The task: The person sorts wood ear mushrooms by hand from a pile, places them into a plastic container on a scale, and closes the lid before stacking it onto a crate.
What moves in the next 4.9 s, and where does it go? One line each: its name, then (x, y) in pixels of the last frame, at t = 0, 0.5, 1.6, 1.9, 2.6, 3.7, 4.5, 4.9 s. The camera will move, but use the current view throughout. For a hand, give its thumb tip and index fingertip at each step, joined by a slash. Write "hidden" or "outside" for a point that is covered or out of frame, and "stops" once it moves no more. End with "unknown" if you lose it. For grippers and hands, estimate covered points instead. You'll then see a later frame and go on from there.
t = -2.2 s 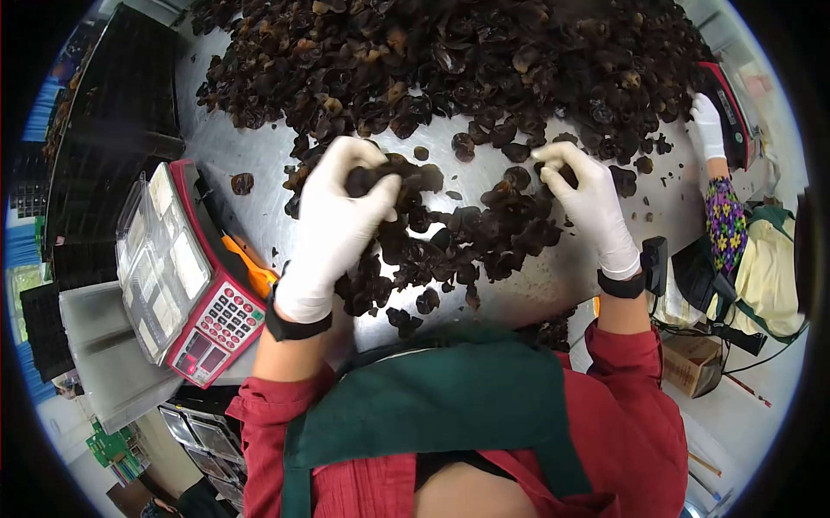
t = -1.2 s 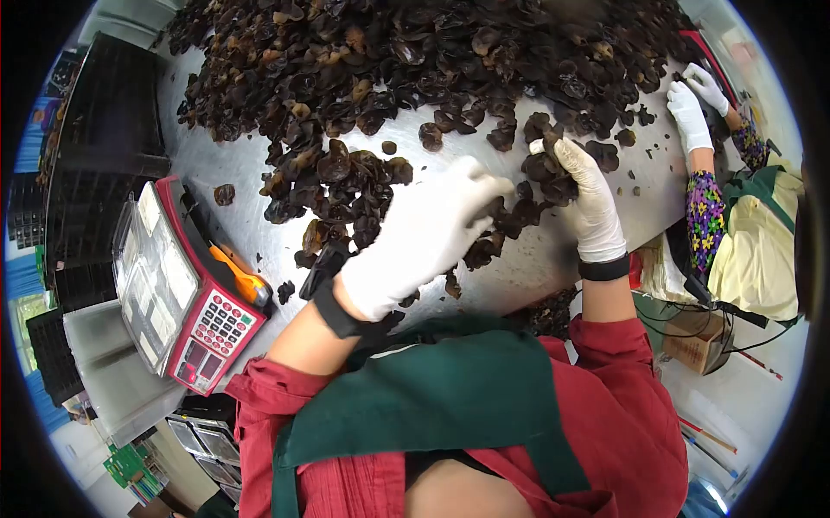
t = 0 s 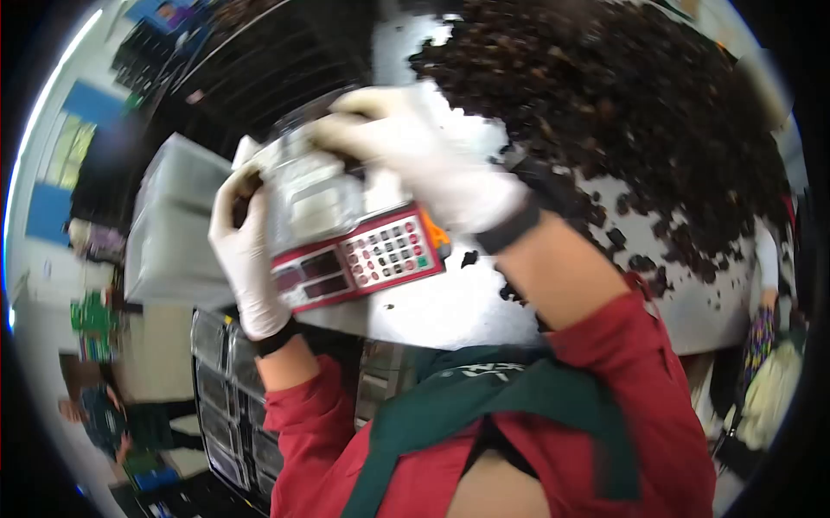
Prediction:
handful of wood ear mushrooms: hidden hidden hidden (550, 206) (531, 158) (521, 185) (477, 215) (494, 300)
handful of wood ear mushrooms: hidden hidden (688, 253) (646, 268) hidden (590, 198) (573, 208) (637, 233)
left hand: (261, 188)/(254, 168) (304, 194)/(277, 162) (602, 254)/(611, 248) (553, 206)/(565, 203) (540, 168)/(546, 147) (545, 182)/(548, 186) (502, 212)/(507, 192) (505, 307)/(517, 286)
right hand: (323, 131)/(328, 140) (446, 204)/(425, 182) (698, 243)/(686, 236) (642, 272)/(644, 260) (596, 200)/(599, 196) (573, 174)/(560, 174) (572, 189)/(550, 200) (638, 222)/(621, 218)

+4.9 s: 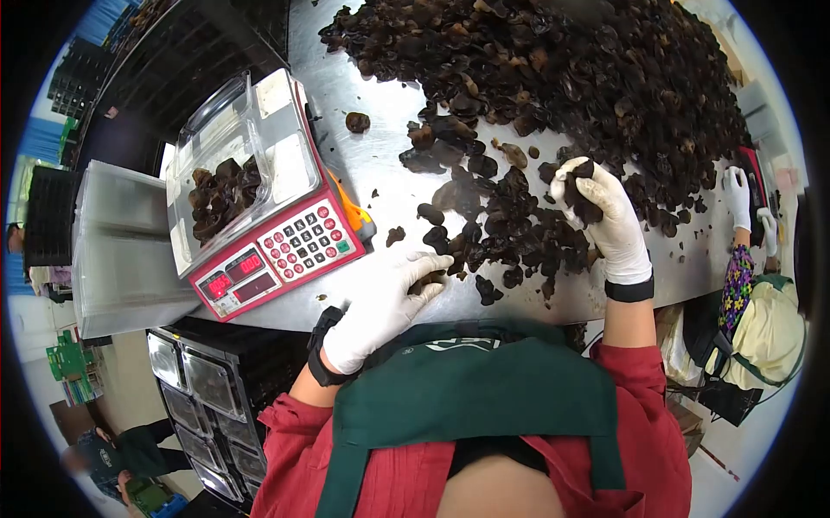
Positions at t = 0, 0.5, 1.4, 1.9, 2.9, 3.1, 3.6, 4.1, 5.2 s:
handful of wood ear mushrooms: (425, 280) (434, 230) (449, 139) (444, 166) (472, 191) (476, 195) (439, 200) (383, 209) hidden
handful of wood ear mushrooms: (582, 192) (508, 185) (591, 202) (547, 187) (538, 243) (549, 239) (578, 213) (495, 151) hidden
left hand: (439, 285)/(449, 261) (454, 216)/(455, 206) (468, 142)/(452, 132) (479, 173)/(474, 165) (506, 219)/(516, 207) (481, 201)/(490, 183) (493, 207)/(507, 191) (384, 201)/(404, 168) (199, 172)/(173, 153)
right hand: (582, 180)/(562, 175) (495, 191)/(498, 180) (580, 201)/(575, 186) (545, 194)/(547, 181) (541, 250)/(540, 232) (549, 243)/(548, 234) (565, 213)/(568, 204) (471, 157)/(467, 151) (420, 153)/(414, 141)

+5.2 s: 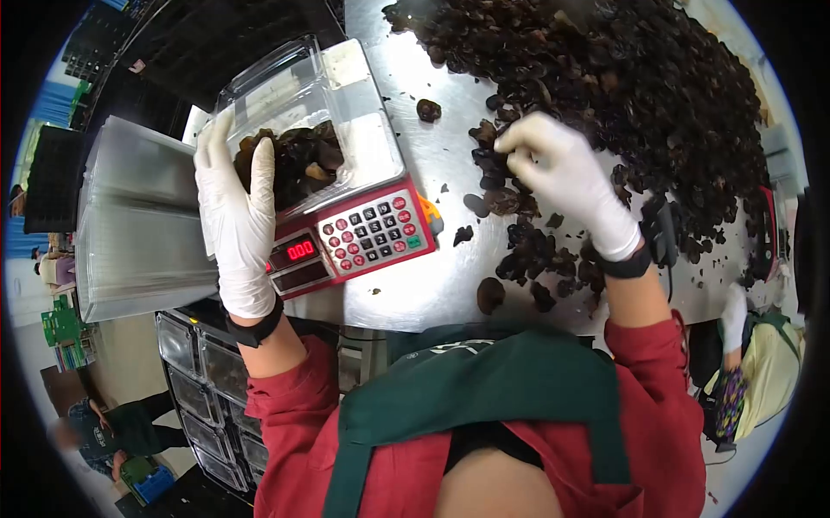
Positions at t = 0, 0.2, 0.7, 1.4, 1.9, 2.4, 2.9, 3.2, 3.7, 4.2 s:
handful of wood ear mushrooms: hidden hidden hidden hidden (540, 223) (520, 220) (503, 241) (492, 219) (511, 175) (522, 174)
handful of wood ear mushrooms: hidden (517, 208) (590, 249) (628, 220) (580, 192) (559, 158) (559, 141) (558, 129) (631, 170) (598, 144)
left hand: (265, 139)/(227, 112) (262, 142)/(220, 113) (499, 207)/(493, 207) (536, 165)/(534, 158) (535, 212)/(535, 203) (524, 211)/(527, 196) (523, 234)/(529, 236) (506, 215)/(509, 208) (505, 168)/(504, 166) (540, 168)/(531, 168)
right hand: (515, 159)/(510, 145) (520, 210)/(519, 202) (591, 252)/(595, 245) (615, 226)/(613, 209) (587, 191)/(585, 181) (561, 165)/(550, 149) (508, 144)/(508, 128) (560, 133)/(549, 130) (627, 155)/(614, 150) (595, 147)/(592, 147)

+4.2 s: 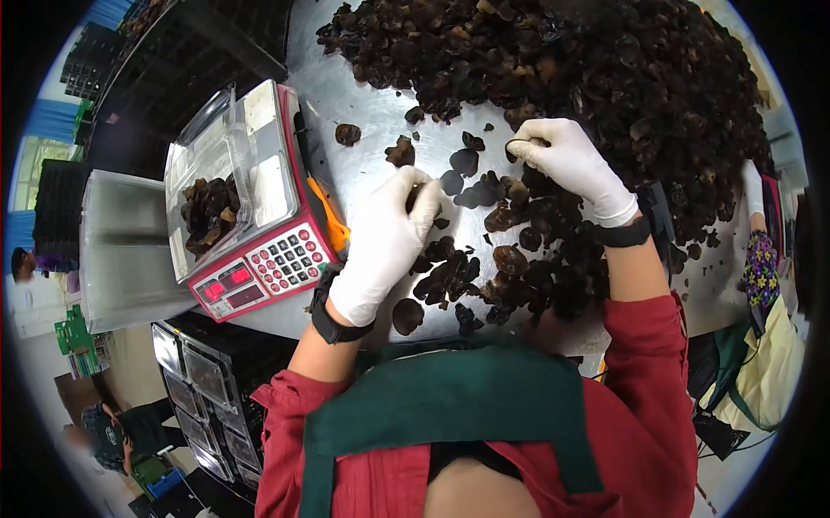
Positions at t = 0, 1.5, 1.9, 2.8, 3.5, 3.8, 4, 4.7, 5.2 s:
handful of wood ear mushrooms: (415, 197) (390, 246) hidden hidden hidden hidden hidden hidden hidden
handful of wood ear mushrooms: (523, 148) (448, 223) hidden hidden hidden hidden hidden hidden hidden
heap of small mushroom scraps: hidden hidden hidden (507, 275) (507, 275) (522, 270) (528, 268) (610, 384) hidden
left hand: (433, 189)/(428, 188) (409, 243)/(407, 228) (229, 244)/(220, 239) (144, 208)/(156, 185) (420, 312)/(423, 300) (451, 314)/(433, 238) (486, 335)/(498, 250) (606, 414)/(647, 366) (416, 213)/(370, 170)
right hand: (515, 152)/(517, 151) (427, 232)/(425, 215) (260, 216)/(271, 210) (557, 289)/(557, 264) (577, 270)/(589, 270) (621, 268)/(636, 240) (584, 261)/(600, 219) (656, 376)/(657, 364) (567, 213)/(571, 177)

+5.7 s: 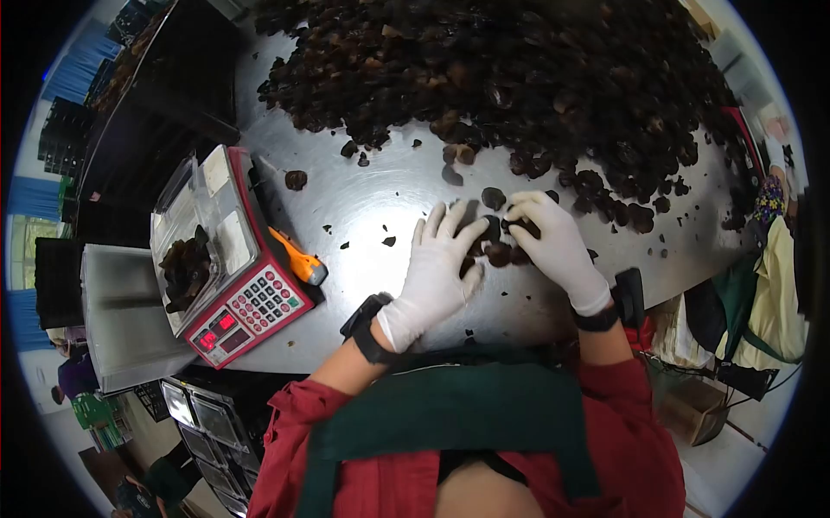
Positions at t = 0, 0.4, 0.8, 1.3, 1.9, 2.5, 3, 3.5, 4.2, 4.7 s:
handful of wood ear mushrooms: hidden hidden (480, 201) (468, 177) (452, 148) (367, 234) (359, 227) (348, 219) (354, 246) (359, 293)
handful of wood ear mushrooms: (523, 227) (588, 210) (656, 217) (620, 203) (614, 212) (466, 191) (526, 187) (505, 246) (544, 237) (497, 243)
left hand: (476, 264)/(482, 223) (477, 147)/(485, 116) (486, 205)/(490, 189) (466, 189)/(466, 184) (457, 150)/(459, 147) (372, 226)/(375, 215) (485, 224)/(480, 215) (350, 183)/(364, 190) (371, 246)/(370, 239) (386, 294)/(390, 280)
right hand: (517, 229)/(517, 218) (603, 208)/(595, 201) (673, 195)/(655, 184) (608, 187)/(598, 188) (618, 191)/(598, 192) (463, 202)/(460, 183) (516, 179)/(520, 189) (498, 249)/(493, 228) (536, 232)/(540, 227) (490, 243)/(489, 239)

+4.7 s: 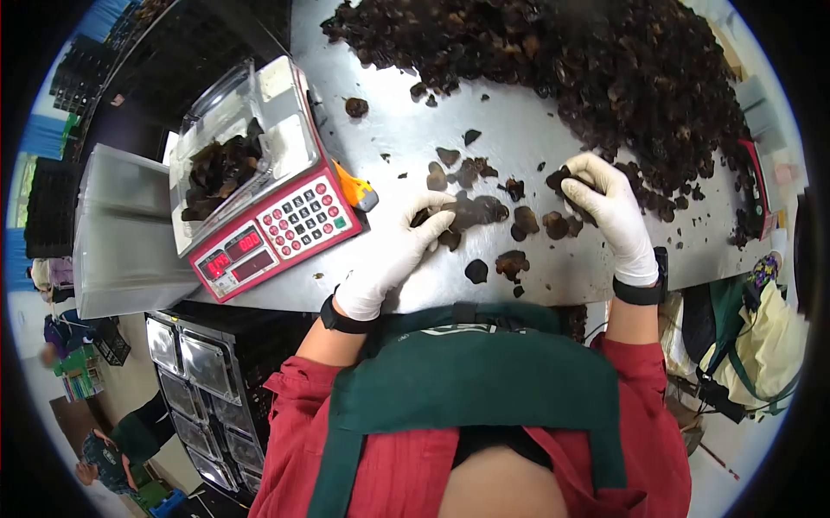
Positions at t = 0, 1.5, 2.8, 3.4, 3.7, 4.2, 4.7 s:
round brown wood ear mushroom: (355, 107) (355, 107) (355, 107) (386, 105) (479, 66) hidden hidden
dark wood ear mushroom: hidden hidden hidden hidden hidden (472, 52) (280, 78)
left hand: (456, 219)/(459, 208) (153, 169)/(169, 150) (161, 146)/(163, 135) (161, 148)/(161, 133) (159, 142)/(163, 127) (161, 140)/(166, 126) (163, 153)/(170, 144)
right hand: (565, 183)/(563, 180) (177, 135)/(196, 128) (446, 135)/(448, 134) (381, 108)/(382, 103) (470, 67)/(473, 69) (474, 48)/(475, 42) (283, 65)/(282, 58)

